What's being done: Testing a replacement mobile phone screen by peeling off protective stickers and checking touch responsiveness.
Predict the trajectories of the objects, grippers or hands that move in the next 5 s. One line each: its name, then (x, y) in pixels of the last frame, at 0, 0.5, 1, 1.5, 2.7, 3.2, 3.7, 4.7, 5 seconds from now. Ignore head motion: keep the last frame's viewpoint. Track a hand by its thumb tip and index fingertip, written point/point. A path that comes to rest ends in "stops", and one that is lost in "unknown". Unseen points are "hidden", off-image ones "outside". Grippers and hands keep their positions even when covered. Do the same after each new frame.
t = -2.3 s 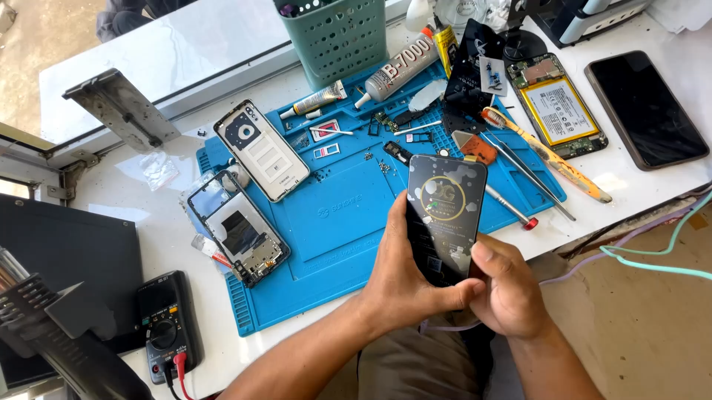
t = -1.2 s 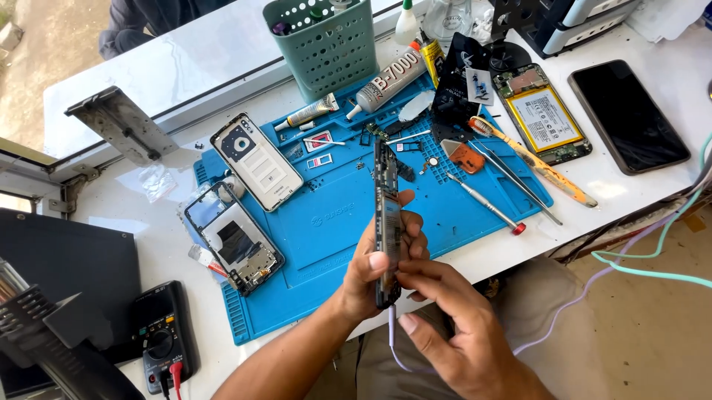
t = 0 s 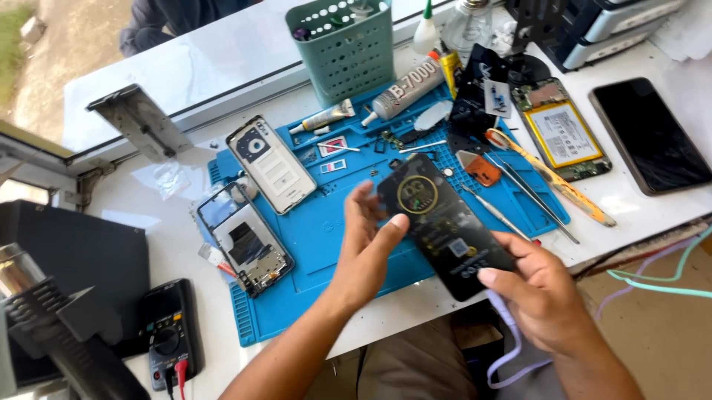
black phone with printed screen film: (445, 228) (438, 279) (402, 257) (401, 241) (406, 234) (407, 231) (408, 233) (412, 233) (415, 231)
lilac charging cable: (514, 350) (548, 354) (489, 328) (541, 309) stops
silver screwdriver with red cap: (497, 214) (497, 214) (496, 212) (506, 204) (525, 200) stops
left hand: (398, 219)/(376, 184) (427, 321)/(455, 242) (414, 296)/(415, 227) (422, 279)/(404, 209) (429, 269)/(400, 206) (427, 264)/(403, 205) (437, 266)/(404, 201) (436, 267)/(406, 201) (430, 267)/(408, 206)
right hand: (483, 275)/(472, 237) (475, 289)/(446, 266) (506, 231)/(516, 211) (523, 220)/(522, 213) (549, 287)/(546, 272) unknown

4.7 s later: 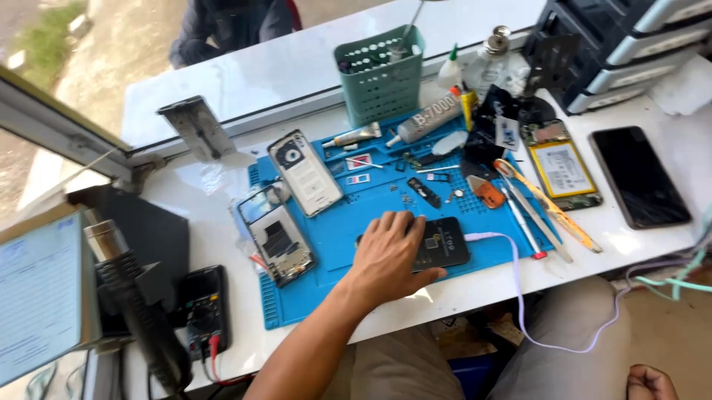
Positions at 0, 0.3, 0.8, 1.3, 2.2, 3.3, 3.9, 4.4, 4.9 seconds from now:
small plastic drawer with pale blue front: (621, 94) (621, 94) (636, 84) (675, 92) (664, 100) (664, 100) (671, 88) (638, 74) (611, 92)
red and green wipe packet: hidden hidden hidden hidden hidden (680, 76) (639, 110) (622, 98) (550, 154)
left hand: (445, 275)/(423, 216) (440, 275)/(425, 220) (445, 273)/(424, 217) (447, 267)/(427, 219) (443, 261)/(426, 223) (439, 260)/(425, 224) (440, 258)/(425, 223) (440, 257)/(425, 224) (439, 250)/(438, 233)
right hand: (629, 374)/(628, 370) outside (655, 82)/(654, 72) (672, 104)/(695, 109) (646, 100)/(678, 83) outside/(684, 71) (655, 108)/(677, 104) (639, 101)/(676, 62) unknown

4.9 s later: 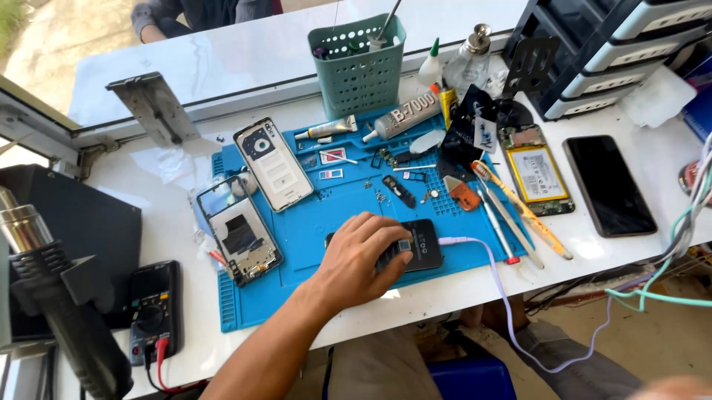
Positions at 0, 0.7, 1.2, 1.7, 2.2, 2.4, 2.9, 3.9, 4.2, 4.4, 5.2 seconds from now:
black phone with printed screen film: (403, 247) (384, 238) stops
red and green wipe packet: (525, 159) (398, 253) (391, 265) (393, 264) (396, 269) hidden hidden hidden (419, 257) (412, 258) (405, 250)
left hand: (408, 254)/(408, 235) (407, 261)/(406, 246) (409, 268)/(412, 264) (407, 266)/(412, 258) (408, 259)/(409, 266) (413, 262)/(410, 265) (416, 261)/(402, 276) (426, 262)/(418, 270) (425, 257)/(422, 253) (425, 262)/(422, 253) (434, 291)/(442, 290)

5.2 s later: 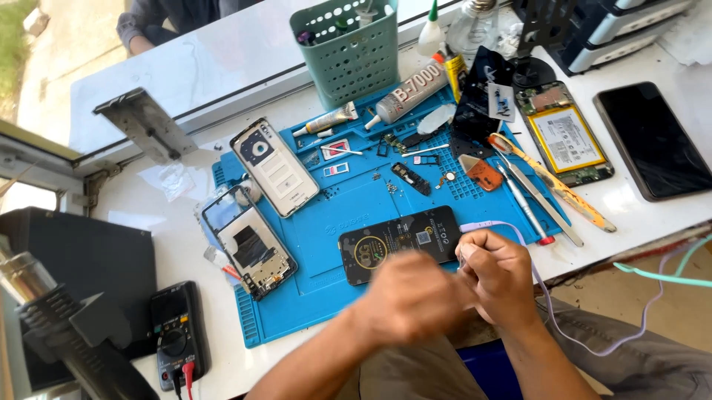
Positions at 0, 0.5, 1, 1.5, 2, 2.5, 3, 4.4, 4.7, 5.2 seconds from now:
red and green wipe packet: (424, 249) (419, 244) (429, 252) (434, 262) (447, 265) (449, 263) (449, 267) (428, 268) (440, 264) (440, 267)
left hand: (461, 299)/(471, 296) (432, 247)/(432, 231) (447, 258)/(443, 243) (447, 259)/(444, 256) (446, 260)/(445, 264) (443, 258)/(450, 259) (447, 267)/(452, 264) (440, 274)/(436, 262) (442, 269)/(446, 263) (444, 268)/(436, 265)
right hand: (465, 247)/(461, 260) (462, 256)/(452, 255) (462, 259)/(451, 248) (456, 259)/(448, 264) (451, 259)/(445, 268) (458, 254)/(450, 264) (461, 256)/(452, 264) (479, 341)/(472, 341) (551, 275)/(551, 255) (555, 287)/(556, 282)

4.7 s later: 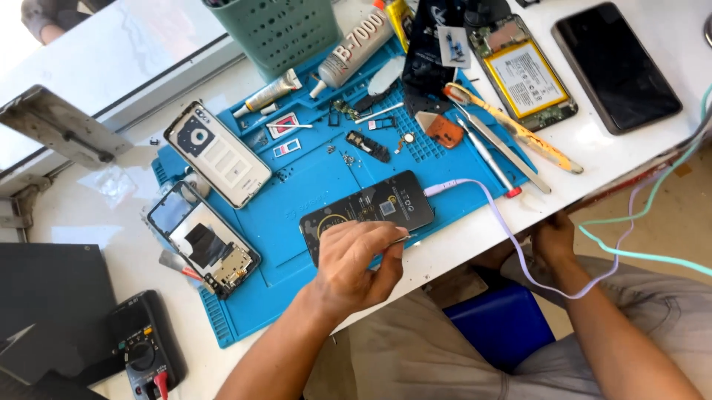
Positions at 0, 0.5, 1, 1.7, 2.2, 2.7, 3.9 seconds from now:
red and green wipe packet: (397, 239) (398, 242) (401, 250) (398, 237) (390, 260) (388, 250) (356, 232)
left hand: (400, 244)/(404, 236) (402, 243)/(393, 240) (408, 249)/(401, 246) (392, 244)/(406, 231) (389, 266)/(371, 274) (406, 247)/(408, 246) (355, 242)/(364, 237)
right hand: (529, 222)/(527, 202) (534, 233)/(534, 228) (541, 232)/(553, 233) (454, 353)/(453, 353) (404, 248)/(389, 229) (415, 241)/(411, 246) (445, 255)/(446, 260)

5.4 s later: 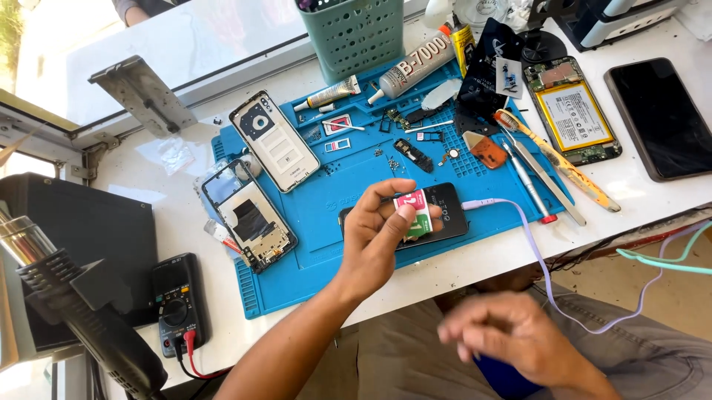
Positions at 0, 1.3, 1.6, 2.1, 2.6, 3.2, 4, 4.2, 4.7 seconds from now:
red and green wipe packet: (414, 214) (421, 218) (423, 219) (425, 221) (425, 224) (424, 226) (431, 233) stops
left hand: (409, 210)/(414, 189) (419, 216)/(420, 202) (423, 216)/(422, 202) (427, 223)/(422, 209) (431, 225)/(416, 207) (430, 226)/(418, 215) (436, 234)/(424, 221) (437, 235)/(425, 220) (431, 230)/(420, 215)
right hand: (464, 334)/(451, 333) (438, 238)/(429, 231) (440, 238)/(431, 230) (440, 238)/(431, 227) (440, 241)/(431, 228) (439, 245)/(435, 233) (446, 242)/(443, 242) (449, 239)/(446, 235) (457, 235)/(451, 238)

